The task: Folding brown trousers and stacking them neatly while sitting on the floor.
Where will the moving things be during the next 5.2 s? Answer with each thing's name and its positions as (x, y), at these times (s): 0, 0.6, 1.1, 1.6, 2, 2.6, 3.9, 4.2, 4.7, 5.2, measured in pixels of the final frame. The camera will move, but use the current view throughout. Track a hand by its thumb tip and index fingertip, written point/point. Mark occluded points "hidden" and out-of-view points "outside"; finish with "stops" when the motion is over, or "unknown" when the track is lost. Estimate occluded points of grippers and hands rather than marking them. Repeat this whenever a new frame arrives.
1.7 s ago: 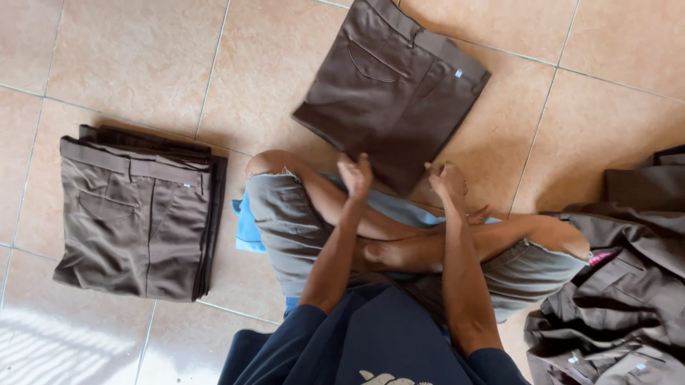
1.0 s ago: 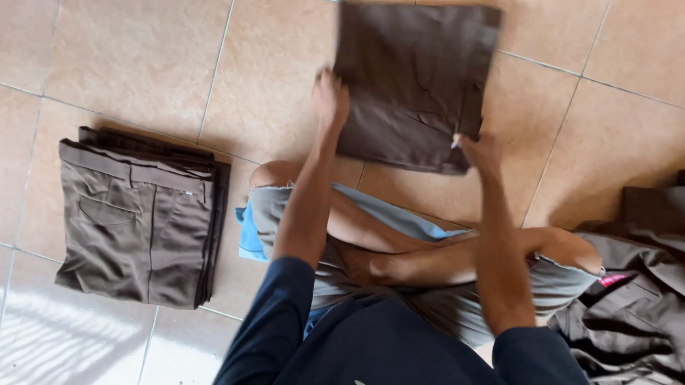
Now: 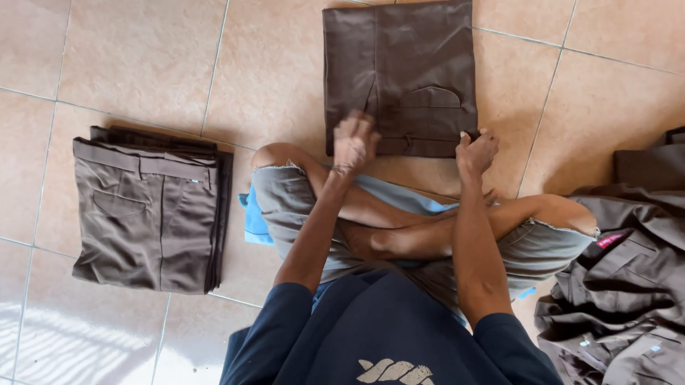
brown trousers: (400, 80) (401, 83) (393, 84) (392, 91) (402, 92) (416, 85) (409, 83) (392, 96) (240, 164) outside
left hand: (375, 140)/(368, 120) (374, 128)/(372, 124) (383, 161)/(358, 121) (338, 137)/(317, 129) (353, 148)/(335, 144) (424, 161)/(414, 175) (348, 90)/(335, 84) (333, 98)/(324, 85) (180, 159)/(167, 146) outside
right hand: (465, 133)/(482, 130) (389, 163)/(389, 150) (429, 150)/(433, 156) (400, 162)/(404, 166) (376, 159)/(377, 165) (447, 145)/(450, 154) (462, 118)/(463, 122) (466, 105)/(470, 102) (346, 78)/(345, 72) (41, 294)/(61, 283)

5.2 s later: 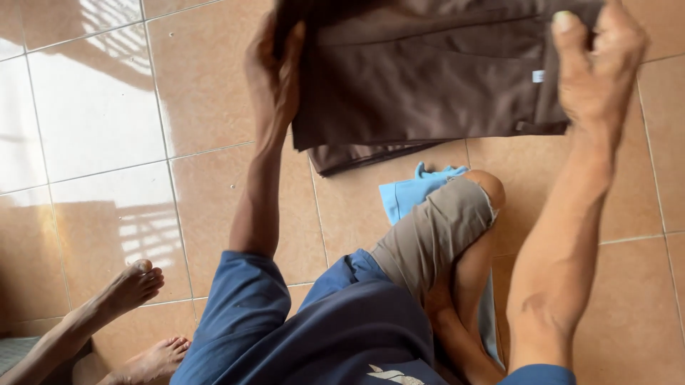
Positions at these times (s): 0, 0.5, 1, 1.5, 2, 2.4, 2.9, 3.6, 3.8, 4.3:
brown trousers: (428, 70) (326, 87) (437, 130) stops
left hand: (306, 31)/(298, 6) (283, 128)/(270, 126) (397, 56)/(374, 28) outside outside outside outside outside outside (625, 351)/(589, 294)
right hand: (562, 18)/(565, 29) (393, 107)/(403, 85) (550, 141)/(580, 127) outside outside outside outside outside outside (495, 310)/(488, 311)

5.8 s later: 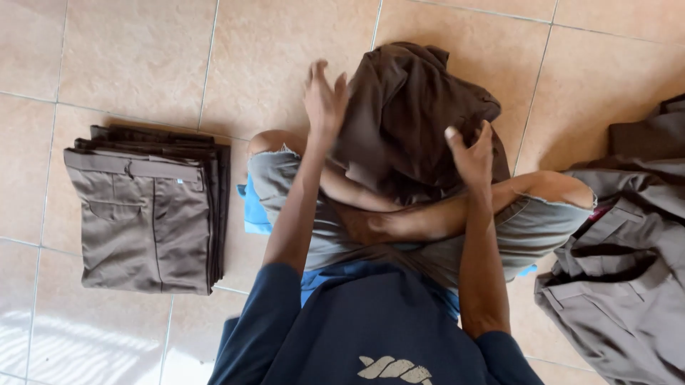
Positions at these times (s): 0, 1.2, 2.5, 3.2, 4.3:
brown trousers: (417, 120) (394, 118) (401, 102) (397, 103) (407, 124)
left hand: (352, 86)/(329, 66) (365, 157)/(358, 132) (349, 143)/(350, 110) (404, 152)/(410, 87) (386, 137)/(385, 130)
right hand: (447, 134)/(487, 118) (454, 118)/(459, 135) (454, 108)/(459, 115) (482, 94)/(472, 93) (496, 124)/(502, 132)

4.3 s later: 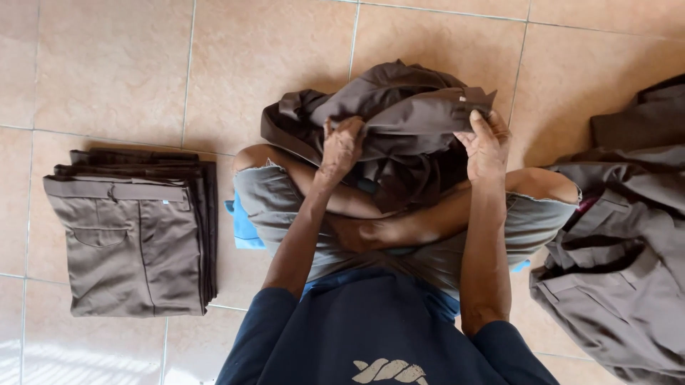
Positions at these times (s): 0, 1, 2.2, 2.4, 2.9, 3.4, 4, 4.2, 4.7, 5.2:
brown trousers: (385, 120) (379, 126) (378, 133) (365, 116) (365, 104) (377, 109) (387, 108) (384, 107) (382, 103) (377, 106)
left hand: (366, 134)/(365, 127) (400, 137)/(406, 126) (360, 94)/(364, 105) (301, 62)/(311, 59) (265, 44)/(270, 42) (368, 85)/(366, 69) (362, 65)/(351, 47) (360, 63)/(350, 44) (416, 122)/(431, 106) (415, 129)/(432, 122)
right hand: (472, 112)/(478, 120) (431, 140)/(465, 106) (420, 121)/(443, 81) (405, 155)/(421, 118) (403, 166)/(416, 168) (455, 140)/(431, 137) (441, 155)/(453, 155) (444, 150)/(444, 145) (444, 146)/(444, 144) (436, 142)/(437, 140)

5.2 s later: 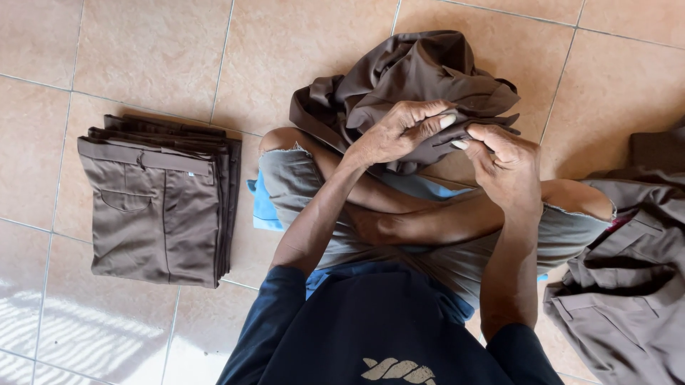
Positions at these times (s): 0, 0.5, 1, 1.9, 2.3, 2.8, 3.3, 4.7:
brown trousers: (407, 94) (400, 90) (396, 93) (435, 69) stops
left hand: (444, 122)/(462, 116) (451, 156)/(462, 116) (438, 73)/(425, 56) (296, 80)/(291, 85) (294, 77)/(290, 82) (285, 82)/(284, 85) (282, 79)/(282, 86) (321, 86)/(283, 64)
right hand: (463, 137)/(465, 136) (460, 134)/(465, 131) (368, 174)/(364, 159) (467, 130)/(483, 113) (474, 136)/(491, 108) (476, 86)/(477, 79) (462, 109)/(457, 108) (449, 108)/(449, 106)

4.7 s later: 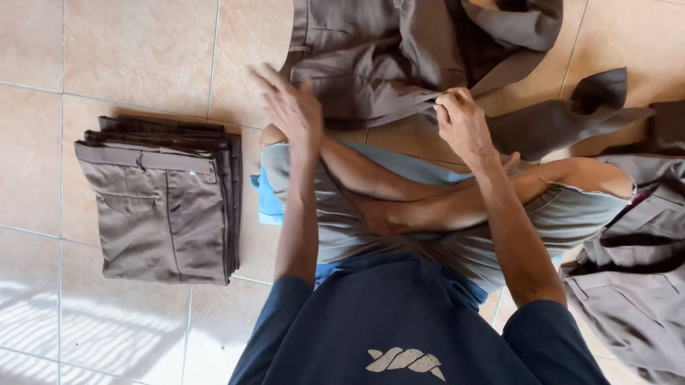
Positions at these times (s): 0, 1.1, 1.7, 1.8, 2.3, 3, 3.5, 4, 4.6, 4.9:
brown trousers: (423, 64) (393, 63) (406, 45) (405, 52) (395, 46) (398, 64) (387, 67) (386, 83) (386, 80) (383, 27)
left hand: (311, 88)/(270, 68) (307, 34)/(308, 20) (319, 97)/(320, 87) (314, 93)/(316, 81) (306, 90)/(305, 79) (302, 102)/(301, 92) (294, 100)/(294, 93) (289, 97)/(291, 89) (293, 76)/(294, 67) (272, 52)/(268, 45)
right hand: (442, 105)/(441, 103) (493, 57)/(496, 60) (476, 91)/(484, 94) (462, 107)/(474, 101) (525, 66)/(531, 65) (427, 73)/(436, 43) (476, 62)/(469, 56) (425, 158)/(426, 149) (521, 49)/(532, 48) (583, 26)/(616, 11)

